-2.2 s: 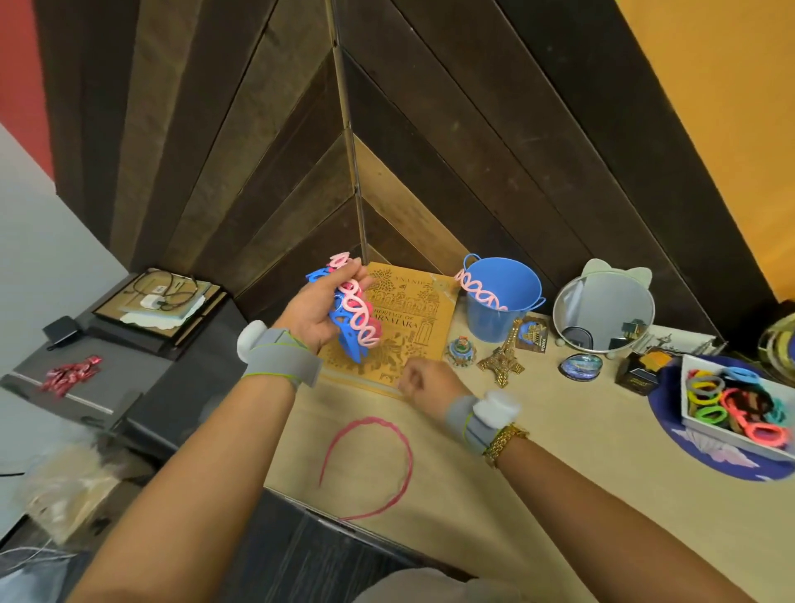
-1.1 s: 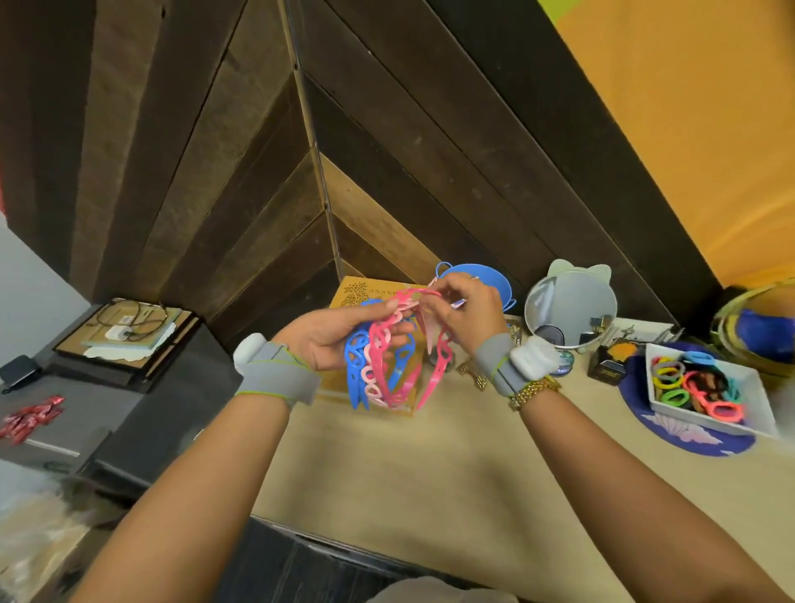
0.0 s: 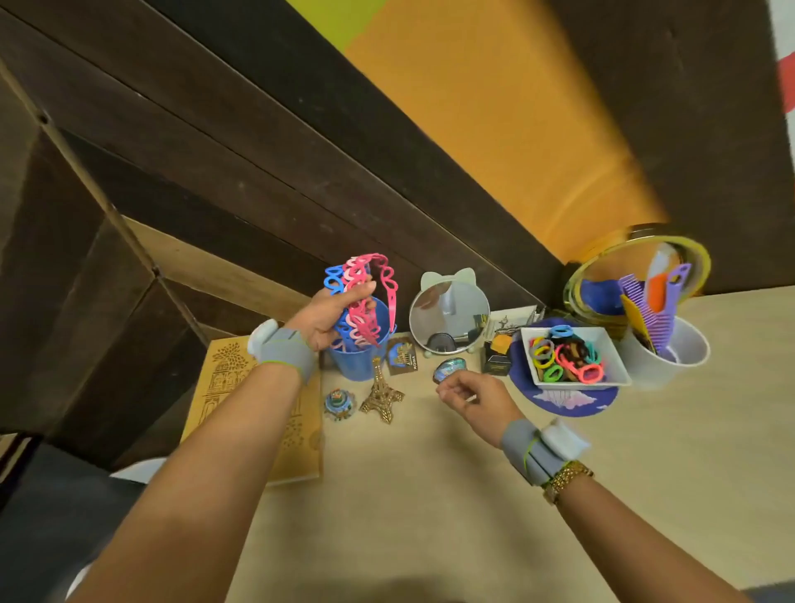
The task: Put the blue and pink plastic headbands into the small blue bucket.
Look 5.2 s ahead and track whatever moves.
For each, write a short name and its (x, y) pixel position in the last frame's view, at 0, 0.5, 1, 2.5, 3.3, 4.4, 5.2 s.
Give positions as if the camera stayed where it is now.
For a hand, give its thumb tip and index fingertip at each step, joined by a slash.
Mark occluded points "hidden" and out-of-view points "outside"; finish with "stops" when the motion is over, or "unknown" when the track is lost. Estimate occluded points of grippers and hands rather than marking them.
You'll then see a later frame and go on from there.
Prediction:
dark pink plastic headband: (385, 283) (373, 272) (367, 257) (319, 324) (373, 297) (386, 360) (386, 360)
light pink plastic headband: (353, 292) (342, 293) (349, 285) (310, 340) (261, 356) (342, 313) (379, 323)
bright pink plastic headband: (363, 305) (350, 296) (361, 297) (318, 354) (275, 375) (306, 331) (285, 326)
blue plastic headband: (340, 292) (326, 284) (338, 294) (297, 346) (251, 370) (295, 336) (276, 342)
blue plastic headband: (334, 288) (320, 280) (324, 282) (285, 346) (238, 375) (286, 341) (263, 349)
left hand: (373, 290)/(373, 286) (357, 288)/(359, 279) (353, 254)/(356, 269) (333, 320)/(340, 314) (264, 323)/(278, 315) (320, 293)/(326, 301) (283, 298)/(299, 295)
right hand: (443, 391)/(437, 392) (432, 398)/(427, 400) (437, 403)/(431, 404) (318, 295)/(328, 311) (388, 286)/(381, 287) (346, 284)/(347, 289) (385, 315)/(375, 321)

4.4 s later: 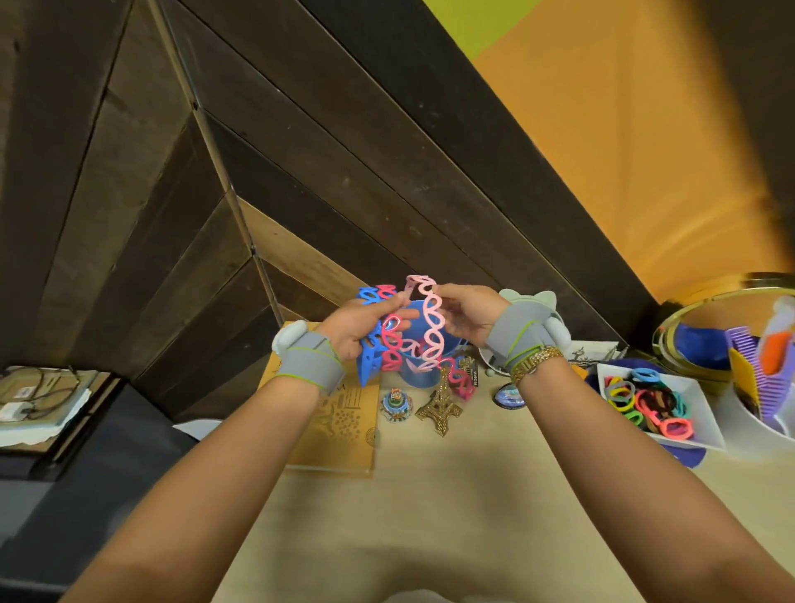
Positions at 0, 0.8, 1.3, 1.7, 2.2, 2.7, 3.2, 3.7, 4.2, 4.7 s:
light pink plastic headband: (429, 318) (458, 333) (453, 354) stops
bright pink plastic headband: (390, 329) (370, 322) (405, 308) (461, 289) (492, 292) (470, 353) stops
blue plastic headband: (374, 332) (355, 335) (380, 323) (367, 332) (366, 325) (401, 308) (415, 316) (479, 287) (474, 294) (478, 330)
blue plastic headband: (366, 336) (344, 340) (374, 326) (359, 332) (361, 329) (389, 314) (393, 319) (361, 314) (370, 309) (383, 309)
left hand: (404, 295)/(410, 304) (369, 294)/(385, 293) (410, 294)/(410, 294) (371, 273)/(391, 289) (359, 275)/(391, 286) (398, 278)/(414, 279) (416, 292)/(426, 296) (368, 262)/(393, 276) (346, 265)/(373, 270) (372, 266)/(393, 270)
right hand: (431, 290)/(433, 295) (460, 326)/(450, 331) (417, 299)/(415, 304) (464, 280)/(463, 278) (509, 278)/(492, 272) (476, 333)/(469, 326) (422, 309)/(417, 302) (502, 286)/(500, 281) (506, 302)/(500, 294) (513, 342)/(497, 329)

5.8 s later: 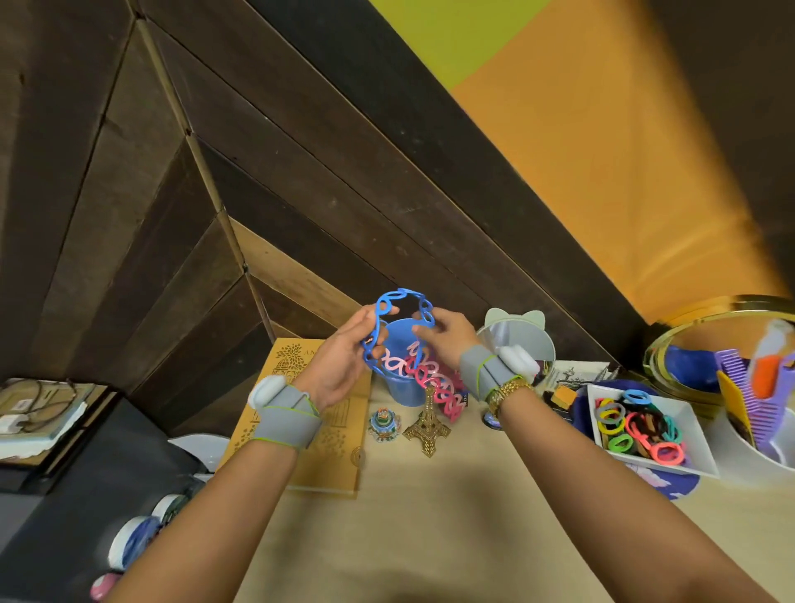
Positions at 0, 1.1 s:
blue plastic headband: (397, 323) (371, 368)
left hand: (374, 314)/(400, 310) (363, 365)/(361, 353)
right hand: (413, 326)/(414, 319) (477, 324)/(467, 316)

